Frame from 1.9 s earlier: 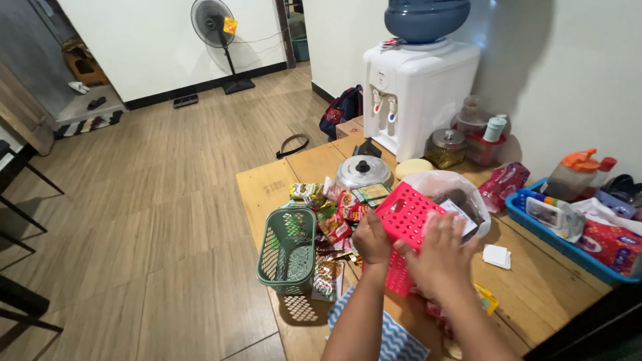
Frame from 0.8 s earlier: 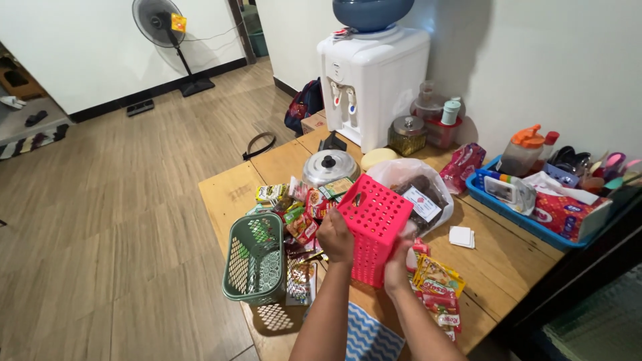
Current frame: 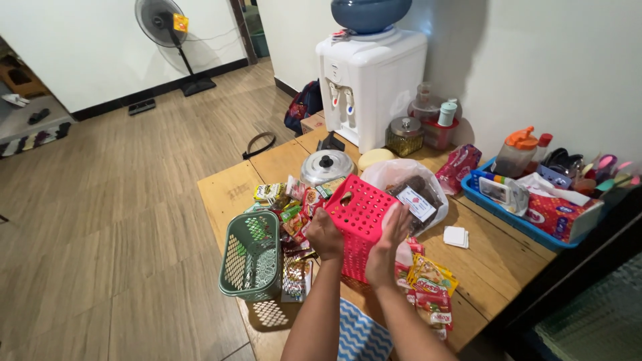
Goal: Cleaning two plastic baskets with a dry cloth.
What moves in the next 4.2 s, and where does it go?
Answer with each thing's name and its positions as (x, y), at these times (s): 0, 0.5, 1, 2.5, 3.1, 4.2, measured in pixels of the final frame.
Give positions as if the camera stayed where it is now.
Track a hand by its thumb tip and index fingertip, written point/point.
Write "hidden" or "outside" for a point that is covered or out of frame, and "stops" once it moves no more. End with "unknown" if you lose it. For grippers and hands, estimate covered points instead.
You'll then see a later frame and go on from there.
pink plastic basket: (359, 227) (335, 221) (327, 228) (359, 224) (383, 209) (372, 217)
white wiping cloth: (391, 215) hidden hidden (408, 223) (431, 218) (472, 222)
left hand: (320, 209)/(331, 213) (290, 218)/(302, 217) (269, 231)/(288, 225) (382, 307)/(363, 295) (347, 232)/(329, 212) (349, 253)/(315, 207)
right hand: (386, 244)/(400, 208) (371, 237)/(381, 214) (378, 227)/(383, 219) (421, 204)/(388, 221) (416, 224)/(422, 228) (531, 221)/(462, 191)

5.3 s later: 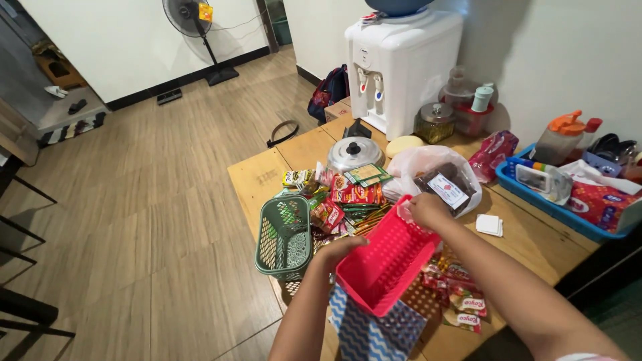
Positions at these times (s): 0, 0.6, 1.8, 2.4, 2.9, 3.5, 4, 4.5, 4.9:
pink plastic basket: (389, 258) (389, 246) (386, 226) (392, 232) (388, 235) (394, 237) (392, 231) (394, 233) (399, 233)
white wiping cloth: (405, 212) (396, 231) hidden hidden hidden hidden hidden hidden hidden
left hand: (366, 241)/(371, 246) (349, 245)/(351, 241) (339, 222)/(342, 221) (343, 225)/(345, 224) (346, 221)/(347, 221) (346, 223)/(345, 224) (347, 223)/(346, 222) (347, 226)/(346, 226) (352, 225)/(355, 222)
right hand: (406, 205)/(409, 205) (400, 250)/(401, 249) (403, 290)/(402, 289) (378, 258)/(377, 257) (410, 248)/(409, 247) (388, 274)/(392, 274) (367, 278)/(371, 279) (373, 280)/(376, 280) (350, 273)/(345, 270)

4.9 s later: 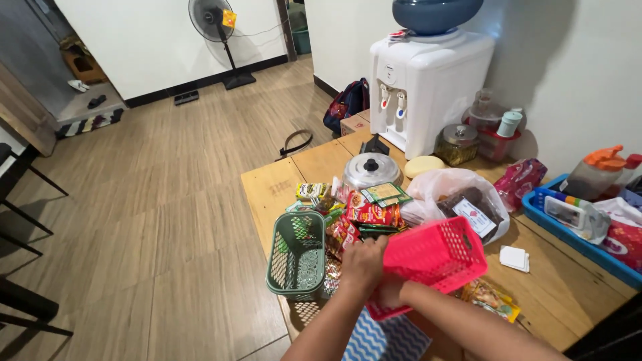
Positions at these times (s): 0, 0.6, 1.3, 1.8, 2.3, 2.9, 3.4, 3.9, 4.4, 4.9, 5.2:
pink plastic basket: (429, 263) (427, 268) (436, 264) (429, 272) (434, 268) (532, 238) (608, 254) (612, 265) (606, 268) (564, 272) (556, 270)
white wiping cloth: hidden hidden hidden hidden hidden (630, 179) outside outside outside (592, 228) (583, 230)
small white paper square: (515, 259) (515, 259) (515, 259) (515, 259) (515, 259) (515, 259) (515, 259) (484, 243) (456, 230) (432, 218) (411, 211)
left hand: (377, 249)/(381, 245) (398, 255)/(393, 246) (408, 249)/(402, 244) (408, 255)/(402, 250) (398, 258)/(402, 243) (485, 244)/(486, 240) (523, 255)/(531, 266) (500, 268)/(509, 258) (502, 257)/(502, 250) (440, 225)/(434, 221) (416, 219)/(412, 215)
right hand: (369, 298)/(362, 293) (439, 275)/(437, 268) (376, 287)/(369, 273) (418, 252)/(436, 235) (399, 276)/(396, 270) (616, 195)/(605, 201) outside outside outside (589, 253)/(607, 216) (578, 254)/(599, 221)

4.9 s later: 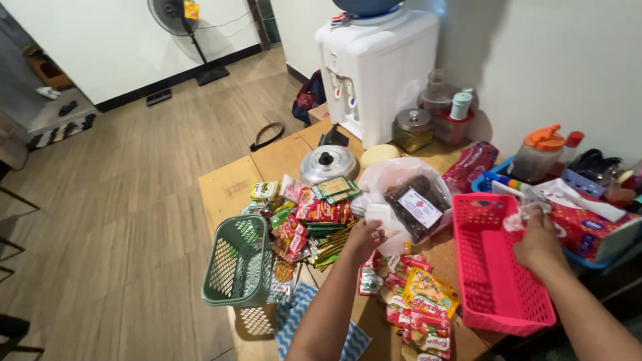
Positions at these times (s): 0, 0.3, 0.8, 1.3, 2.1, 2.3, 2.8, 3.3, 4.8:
pink plastic basket: (499, 263) (491, 259) (492, 258) (489, 260) (486, 263) (487, 262) (486, 264) (486, 257) (482, 268)
white wiping cloth: (524, 217) (519, 219) (522, 220) (514, 221) (518, 222) (520, 222) (517, 225) (523, 222) (557, 247)
small white paper square: (378, 215) (357, 209) (364, 207) (372, 203) (323, 201) (355, 214) (355, 196) (415, 242) (424, 258)
left hand: (382, 223)/(378, 219) (358, 218)/(355, 214) (351, 204)/(366, 209) (374, 200)/(373, 199) (319, 202)/(318, 202) (344, 212)/(343, 211) (352, 203)/(353, 203) (406, 240)/(408, 236) (413, 304)/(418, 288)
right hand: (521, 242)/(538, 204) (513, 244)/(533, 209) (512, 245)/(541, 212) (504, 244)/(526, 213) (496, 245)/(530, 212) (495, 244)/(530, 211) (493, 247)/(528, 216) (497, 245)/(535, 215) (521, 260)/(572, 240)

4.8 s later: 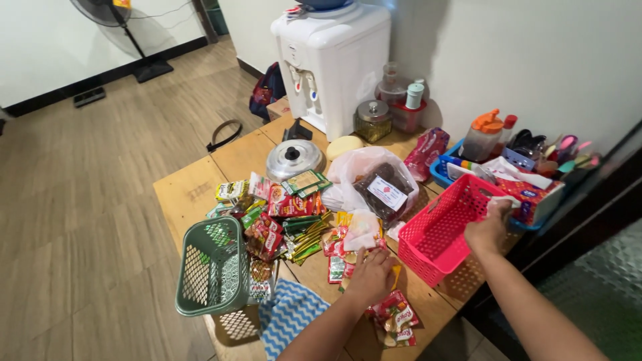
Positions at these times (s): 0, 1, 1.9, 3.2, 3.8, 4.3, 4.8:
green plastic basket: (213, 266) (213, 266) (213, 266) (198, 259) (287, 272) (293, 285) (289, 286)
white wiping cloth: (501, 206) (494, 200) (286, 240) (287, 261) (352, 265) (307, 272) (302, 277)
small white paper square: (395, 231) (379, 230) (175, 229) hidden (197, 226) stops
left hand: (391, 274)/(393, 259) (374, 230)/(374, 223) (166, 236)/(166, 231) (181, 266)/(186, 257) (270, 263)/(261, 239) (274, 277)/(269, 250) (285, 276)/(264, 255)
right hand: (474, 222)/(511, 198) (476, 219)/(503, 197) (278, 258)/(289, 234) (279, 281)/(291, 257) (360, 258)/(355, 254) (309, 281)/(310, 279) (305, 259)/(299, 260)

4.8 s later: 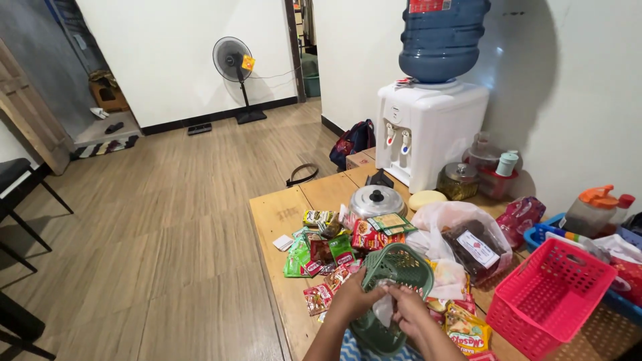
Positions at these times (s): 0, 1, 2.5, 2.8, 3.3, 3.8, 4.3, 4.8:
green plastic basket: (391, 296) (387, 287) (407, 290) (406, 289) (404, 292) (404, 289) (400, 294) (410, 296)
white wiping cloth: (384, 304) (387, 269) hidden hidden hidden (377, 309) (411, 284) (403, 288)
left hand: (385, 288)/(361, 269) (368, 283)/(364, 265) (400, 283)/(389, 260) (398, 281)/(388, 261) (398, 278)/(389, 261) (392, 266)/(387, 262) (390, 258)/(385, 270) (403, 278)/(400, 271)
right hand: (389, 286)/(384, 286) (389, 268)/(385, 271) (383, 308)/(378, 296) (365, 319)/(353, 308) (389, 308)/(385, 281) (382, 293)/(374, 292) (421, 285)/(416, 268) (407, 286)/(404, 279)

